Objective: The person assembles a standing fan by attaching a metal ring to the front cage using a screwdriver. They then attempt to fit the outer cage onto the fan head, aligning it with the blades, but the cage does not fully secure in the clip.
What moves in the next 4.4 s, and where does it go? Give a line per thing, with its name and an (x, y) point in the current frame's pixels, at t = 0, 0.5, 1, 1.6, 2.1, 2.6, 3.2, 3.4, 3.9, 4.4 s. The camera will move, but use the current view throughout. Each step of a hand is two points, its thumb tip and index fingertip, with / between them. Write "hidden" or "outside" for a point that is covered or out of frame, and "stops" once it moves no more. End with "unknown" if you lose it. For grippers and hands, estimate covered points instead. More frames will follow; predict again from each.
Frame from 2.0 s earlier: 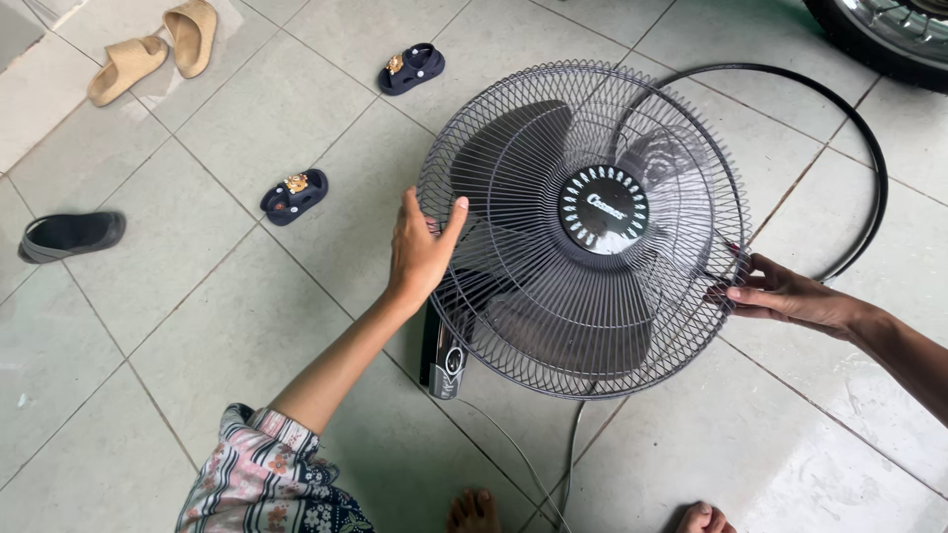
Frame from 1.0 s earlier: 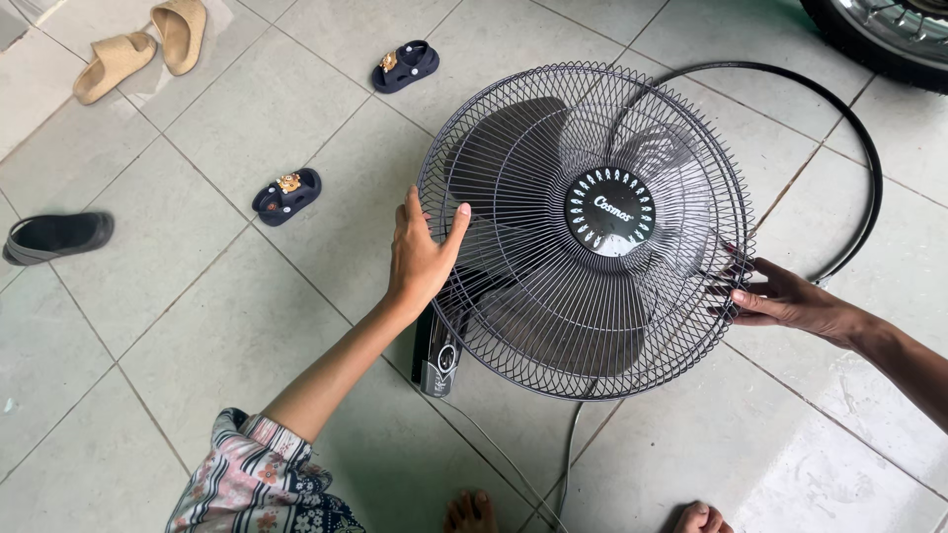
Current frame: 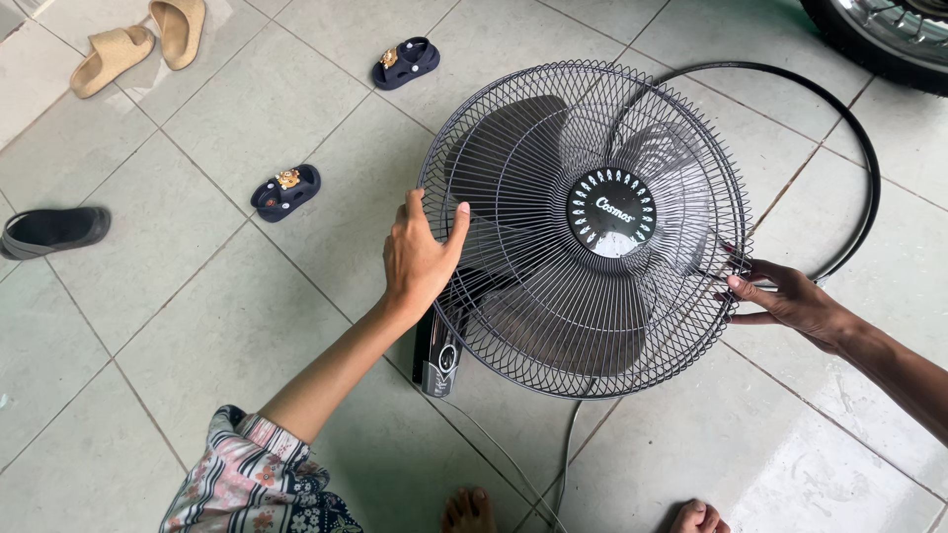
round wire front fan grille: (609, 213) (608, 216) (602, 212) (597, 202) (592, 199) (582, 198) (569, 198) (567, 197) (573, 202) (570, 192)
black three-blade fan with rear cage: (572, 250) (570, 252) (565, 249) (562, 245) (562, 243) (557, 243) stops
left hand: (465, 208)/(419, 191) (450, 185)/(421, 198) (453, 180)/(418, 190) (461, 162)/(410, 170) (457, 159)/(414, 171) (462, 150)/(405, 170) (450, 161)/(395, 179) (448, 160)/(396, 181) (451, 158)/(396, 176) (446, 151)/(396, 170)
right hand: (729, 279)/(728, 275) (728, 284)/(729, 268) (724, 281)/(727, 269) (720, 274)/(729, 268) (716, 272)/(732, 263) (707, 268)/(722, 256) (700, 262)/(720, 258) (698, 262)/(719, 260) (705, 267)/(722, 270) (706, 254)/(720, 271)

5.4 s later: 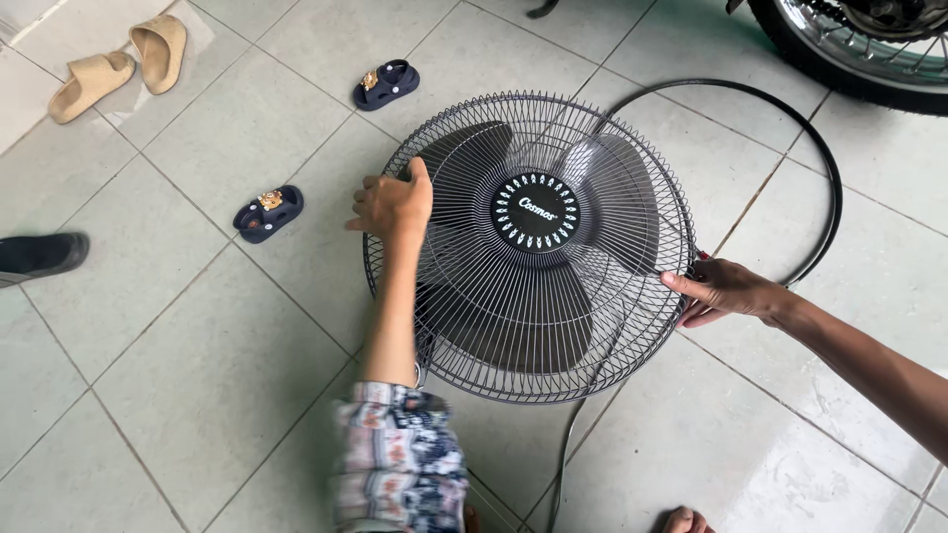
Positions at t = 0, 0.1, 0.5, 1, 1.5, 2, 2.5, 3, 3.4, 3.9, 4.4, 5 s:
round wire front fan grille: (535, 213) (532, 212) (526, 216) (523, 192) (523, 181) (517, 167) (516, 165) (523, 173) (520, 179) (527, 180) stops
black three-blade fan with rear cage: (521, 259) (520, 258) (521, 254) (517, 238) (516, 236) (518, 231) (515, 229) (516, 235) stops
left hand: (413, 163)/(372, 189) (406, 161)/(370, 190) (405, 158)/(370, 192) (408, 148)/(377, 185) (409, 145)/(374, 180) (406, 141)/(375, 170) (406, 137)/(379, 170) (410, 139)/(379, 172) (407, 145)/(379, 175) (414, 142)/(377, 171) stops
right hand: (662, 278)/(677, 287) (661, 277)/(675, 287) (657, 273)/(671, 269) (660, 240)/(678, 264) (662, 223)/(680, 270) (659, 197)/(690, 257) (657, 202)/(693, 255) (656, 217)/(689, 226) (658, 218)/(680, 222) (676, 219)/(687, 225) (680, 219)/(687, 227) (708, 289)/(715, 277)

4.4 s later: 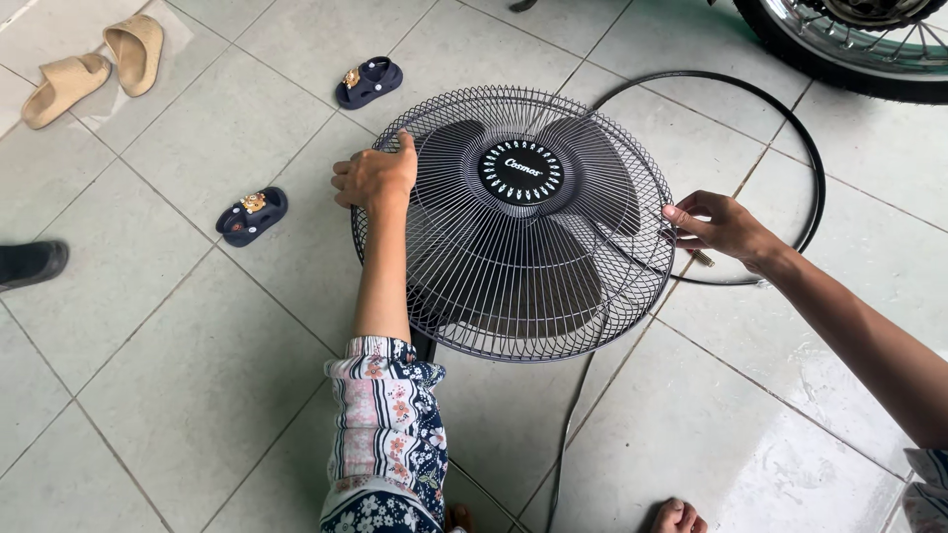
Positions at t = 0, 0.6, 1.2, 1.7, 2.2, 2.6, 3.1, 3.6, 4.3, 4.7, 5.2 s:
black fan rim ring: (693, 178) (693, 178) (721, 135) (700, 53) (542, 165) (561, 146) (555, 161) (551, 192) (526, 207) stops
left hand: (403, 134)/(365, 173) (402, 134)/(366, 173) (402, 136)/(363, 175) (402, 135)/(366, 174) (399, 136)/(366, 174) (391, 136)/(368, 173) (399, 130)/(381, 158) (373, 110)/(378, 135) (370, 133)/(375, 147) stops
right hand: (667, 209)/(674, 218) (695, 280)/(701, 267) (753, 228)/(741, 220) (748, 165)/(743, 168) (651, 227)/(629, 222) (626, 288)/(603, 274) (627, 324)/(599, 303) (634, 331)/(602, 312) (636, 294)/(644, 264) (682, 219)/(667, 224) (684, 216)/(674, 220)

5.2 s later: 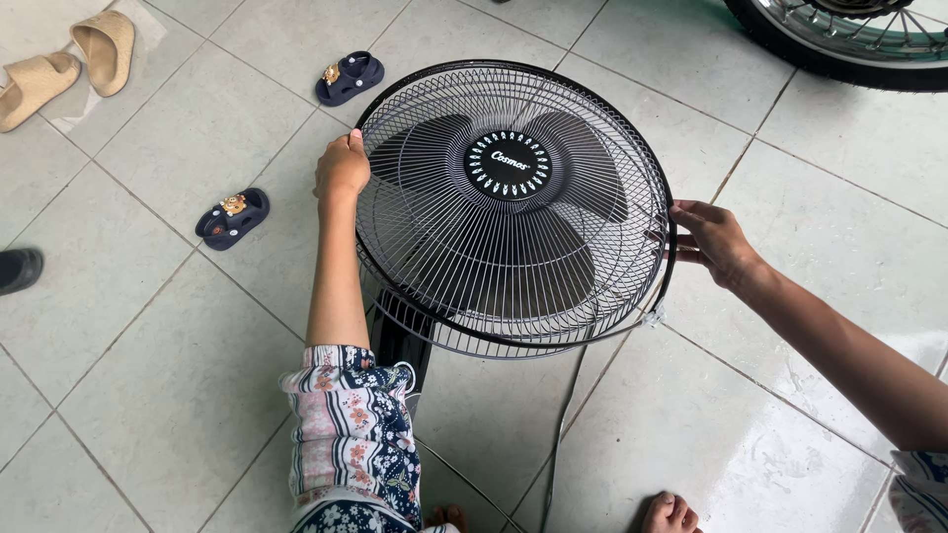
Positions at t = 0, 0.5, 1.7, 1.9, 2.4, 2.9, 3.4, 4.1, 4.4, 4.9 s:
round wire front fan grille: (508, 169) (511, 156) (519, 188) (526, 203) (536, 215) (537, 231) stops
black fan rim ring: (515, 203) (511, 203) (517, 232) (521, 240) (527, 247) (525, 254) stops
black three-blade fan with rear cage: (499, 231) (498, 221) (502, 244) (507, 258) (514, 263) (515, 271) stops
left hand: (353, 133)/(355, 145) (357, 144)/(359, 166) (358, 167)/(353, 171) (358, 167)/(356, 178) (363, 173)/(358, 189) (356, 179)/(352, 183) (361, 178)/(359, 181) (356, 169)/(354, 186) (354, 166)/(350, 186) (363, 162)/(359, 190)
right hand: (673, 208)/(663, 211) (675, 209)/(665, 206) (673, 230)/(668, 241) (682, 255)/(673, 256) (690, 257)/(680, 262) (691, 266)/(676, 262) (691, 261)/(673, 263) (689, 254)/(677, 260) (689, 254)/(674, 256) (687, 255)/(670, 255)

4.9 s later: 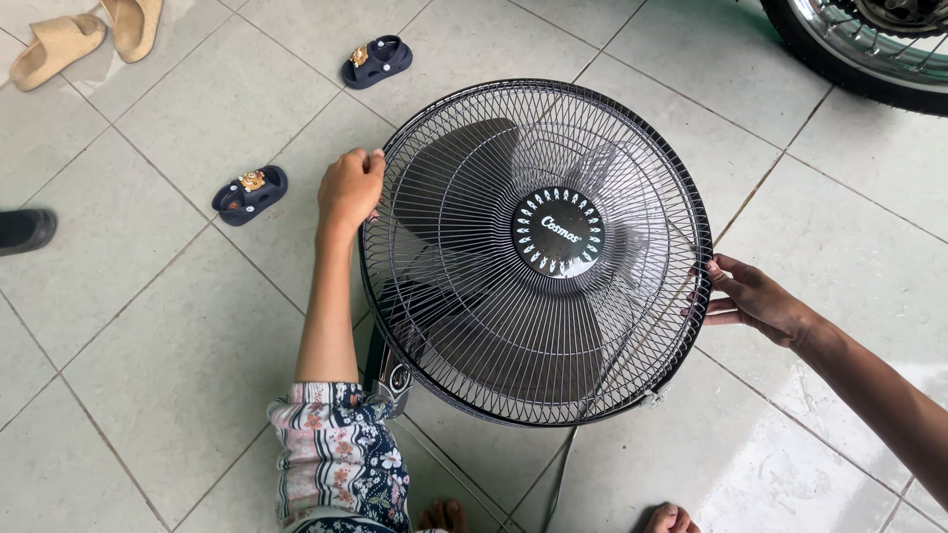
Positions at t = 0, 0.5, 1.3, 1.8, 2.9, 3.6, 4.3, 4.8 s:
left hand: (380, 150)/(375, 179) (393, 130)/(384, 133) (411, 111)/(385, 153) (395, 127)/(379, 145) (378, 157)/(379, 154) (377, 171)/(381, 159) (376, 167)/(377, 143) (369, 196)/(367, 154)

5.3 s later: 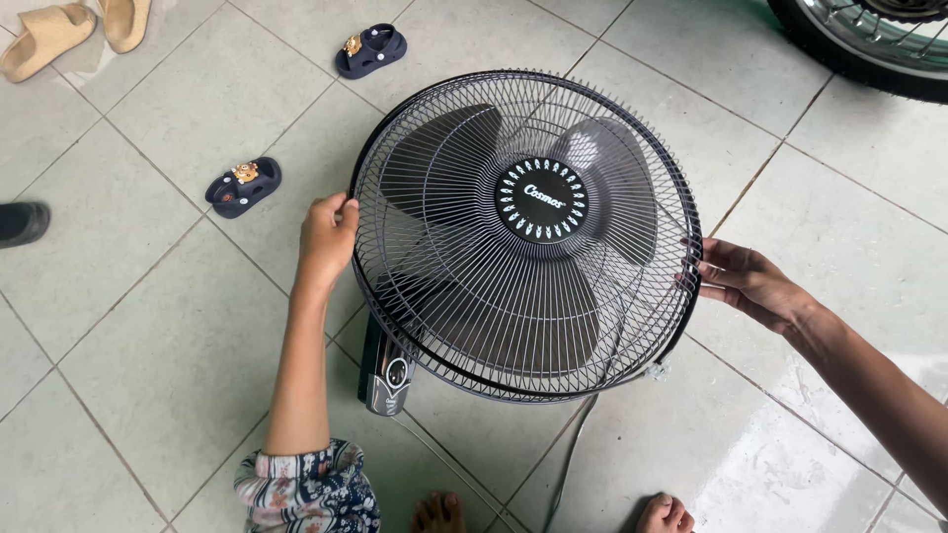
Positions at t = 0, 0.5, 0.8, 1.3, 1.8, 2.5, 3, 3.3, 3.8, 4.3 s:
round wire front fan grille: (541, 201) (535, 188) (534, 188) (535, 182) (527, 145) (566, 55) stops
black fan rim ring: (526, 234) (520, 225) (517, 224) (521, 223) (521, 196) (514, 181) (512, 180) (512, 172) (511, 175) (517, 169)
black three-blade fan with rear cage: (520, 249) (517, 240) (516, 240) (516, 234) (507, 210) (501, 196) stops
left hand: (354, 200)/(350, 195) (351, 230)/(347, 204) (351, 235)/(349, 223) (360, 245)/(364, 236) (351, 220)/(360, 219) (356, 209)/(359, 211) (359, 209)/(357, 206) (366, 210)/(347, 193) (363, 210)/(355, 197) (357, 189)/(349, 192)
right hand: (697, 270)/(684, 251) (698, 259)/(684, 241) (692, 270)/(676, 249) (685, 277)/(667, 260) (689, 239)/(672, 239) (676, 225)/(657, 224) (672, 223)/(655, 221) (668, 211)/(666, 217) (664, 202)/(661, 209) (657, 219)/(677, 206)

